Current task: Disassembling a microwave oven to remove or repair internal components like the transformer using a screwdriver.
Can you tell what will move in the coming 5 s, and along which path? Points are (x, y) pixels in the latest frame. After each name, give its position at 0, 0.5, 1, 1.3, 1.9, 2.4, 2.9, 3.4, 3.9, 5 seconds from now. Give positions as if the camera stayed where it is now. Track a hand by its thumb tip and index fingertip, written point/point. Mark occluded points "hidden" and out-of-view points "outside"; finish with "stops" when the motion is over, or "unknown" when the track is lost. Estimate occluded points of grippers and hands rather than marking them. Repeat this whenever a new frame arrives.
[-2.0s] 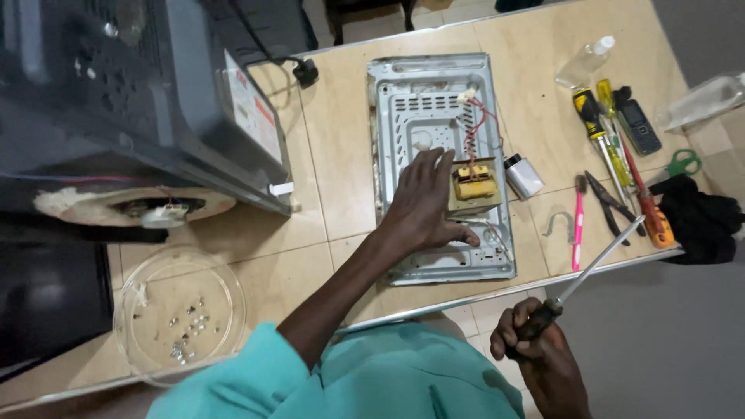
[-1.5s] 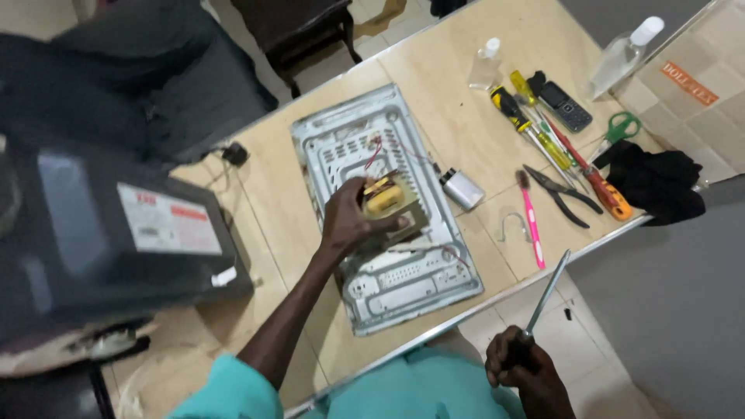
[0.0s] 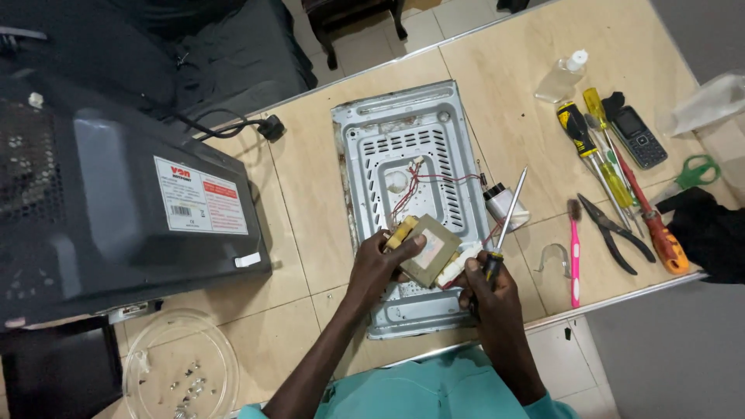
black-handled screwdriver: (497, 251) (493, 260) (492, 269) (517, 296) (541, 383) (572, 362) (627, 277) (559, 223) (529, 213) (502, 235)
transformer with yellow coils and red wires: (428, 249) (421, 245) (424, 246) (425, 243) (426, 243) (428, 238) (430, 242) (431, 242) (430, 241) (429, 233)
left hand: (420, 241)/(414, 238) (424, 240)/(385, 232) (429, 240)/(390, 236) (419, 246)/(389, 237) (415, 252)/(396, 249) (486, 288)/(439, 223) (455, 284)/(468, 270) (460, 283)/(469, 266) (455, 283)/(464, 266) (462, 286)/(473, 268)
right hand: (470, 263)/(466, 264) (467, 267)/(457, 267) (465, 276)/(461, 269) (490, 307)/(481, 298) (517, 396)/(514, 398) (561, 385)/(557, 374) (638, 299)/(658, 274) (563, 229)/(582, 196) (529, 220)/(542, 188) (527, 238)/(491, 251)

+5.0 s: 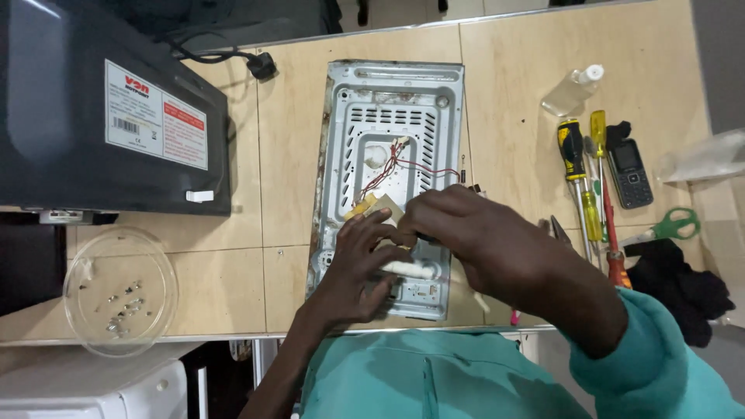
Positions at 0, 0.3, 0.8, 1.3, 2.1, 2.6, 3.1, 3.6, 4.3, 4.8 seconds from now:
black-handled screwdriver: (426, 234) (408, 238) (408, 236) (407, 234) (395, 233) (399, 237) (403, 241) (397, 240) (390, 246) (400, 238)
left hand: (390, 275)/(407, 260) (396, 240)/(405, 221) (394, 238)/(406, 245) (399, 241)/(398, 253) (401, 239)/(410, 241) (400, 240)/(406, 239) (408, 245)/(415, 247) (403, 238)/(420, 230) stops
right hand: (450, 243)/(410, 247) (467, 257)/(401, 257) (391, 288)/(354, 247) (374, 255)/(382, 242) (366, 226)/(409, 217) (391, 254)/(373, 257) (379, 258)/(373, 247) (376, 249)/(412, 233) (368, 264)/(361, 238) (373, 265)/(364, 228)

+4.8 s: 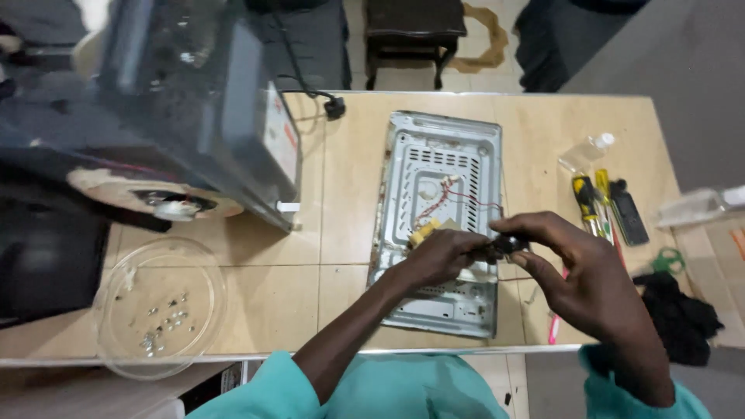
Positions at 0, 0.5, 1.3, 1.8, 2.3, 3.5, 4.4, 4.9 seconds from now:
black-handled screwdriver: (501, 247) (502, 240) (502, 239) (510, 231) (516, 234) hidden (524, 246) (518, 249)
left hand: (477, 258)/(498, 250) (472, 262)/(485, 259) (467, 258)/(492, 247) (467, 254)/(499, 244) (499, 250)/(498, 250) (484, 259)/(495, 261) (511, 257)/(517, 246) (505, 269)/(502, 242)
right hand: (514, 255)/(501, 227) (513, 249)/(514, 212) (512, 245)/(500, 226) (519, 240)/(522, 211) (522, 247)/(541, 210) (502, 260)/(520, 252) (511, 249)/(541, 232) (503, 267)/(516, 229)

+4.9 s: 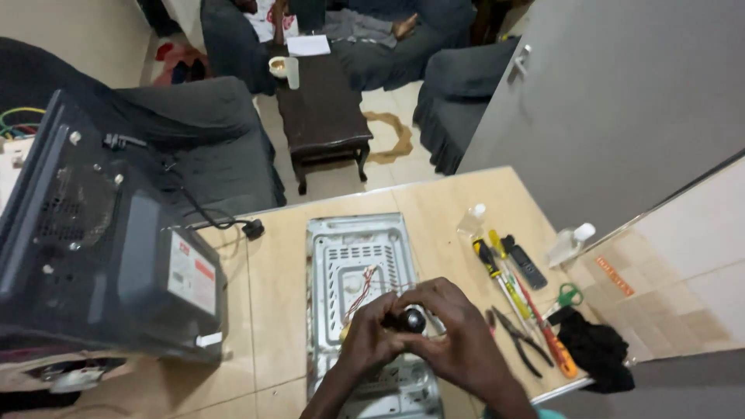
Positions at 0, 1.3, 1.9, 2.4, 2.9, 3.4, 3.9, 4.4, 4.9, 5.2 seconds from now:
black-handled screwdriver: (411, 320) (416, 309) (419, 309) (423, 304) (412, 318) (414, 323) (417, 327) (419, 331) (424, 315) hidden
left hand: (410, 340)/(406, 315) (408, 317)/(415, 300) (408, 324)/(411, 324) (422, 316)/(428, 308) (404, 324)/(412, 330) (404, 328)/(407, 318) (394, 348)/(391, 344) (393, 338)/(389, 346) (396, 343)/(387, 346) (396, 337)/(398, 348)
right hand: (393, 342)/(396, 305) (435, 305)/(412, 291) (437, 299)/(425, 304) (417, 313)/(414, 295) (423, 316)/(401, 297) (427, 308)/(415, 316) (417, 275)/(407, 295) (413, 285)/(410, 292) (408, 287)/(408, 292) (399, 296)/(408, 323)

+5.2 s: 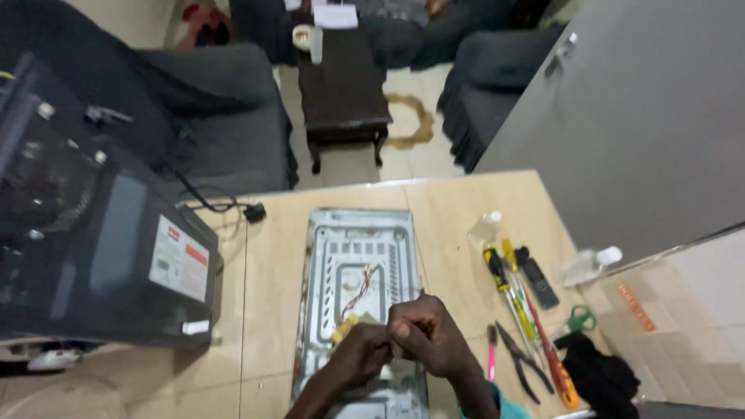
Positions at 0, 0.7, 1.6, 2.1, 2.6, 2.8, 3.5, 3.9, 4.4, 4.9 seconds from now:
left hand: (388, 346)/(388, 358) (384, 349)/(394, 357) (392, 348)/(403, 354) (393, 352)/(410, 351) (392, 340)/(400, 345) (399, 344)/(404, 348) (397, 351)/(388, 360) (390, 354)/(406, 353) (392, 347)/(401, 355) (404, 353)/(411, 354)
right hand: (391, 318)/(399, 346) (382, 310)/(384, 331) (394, 355)/(391, 331) (402, 356)/(387, 338) (410, 348)/(400, 324) (393, 363)/(396, 315) (426, 364)/(403, 327) (419, 353)/(393, 325) (409, 368)/(391, 322) (466, 350)/(461, 331)

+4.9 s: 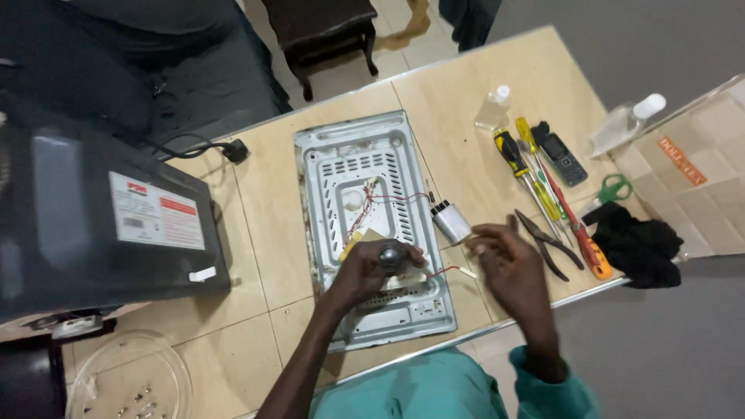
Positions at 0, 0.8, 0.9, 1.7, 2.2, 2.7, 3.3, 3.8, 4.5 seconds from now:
black-handled screwdriver: (391, 257) (340, 236) (340, 239) (196, 355) (229, 364) (415, 364) (392, 337) (389, 327) (374, 310)
left hand: (410, 265)/(418, 264) (388, 241)/(396, 240) (381, 241)/(391, 240) (220, 371)/(248, 358) (231, 398)/(255, 384) (386, 363)/(399, 358) (366, 313)/(369, 299) (363, 312)/(370, 297) (334, 289)/(333, 276)
right hand: (478, 249)/(471, 231) (409, 261)/(410, 254) (414, 259)/(411, 250) (325, 348)/(325, 349) (301, 347)/(300, 327) (414, 371)/(425, 347) (397, 350)/(406, 325) (394, 340)/(400, 313) (396, 322)/(378, 300)

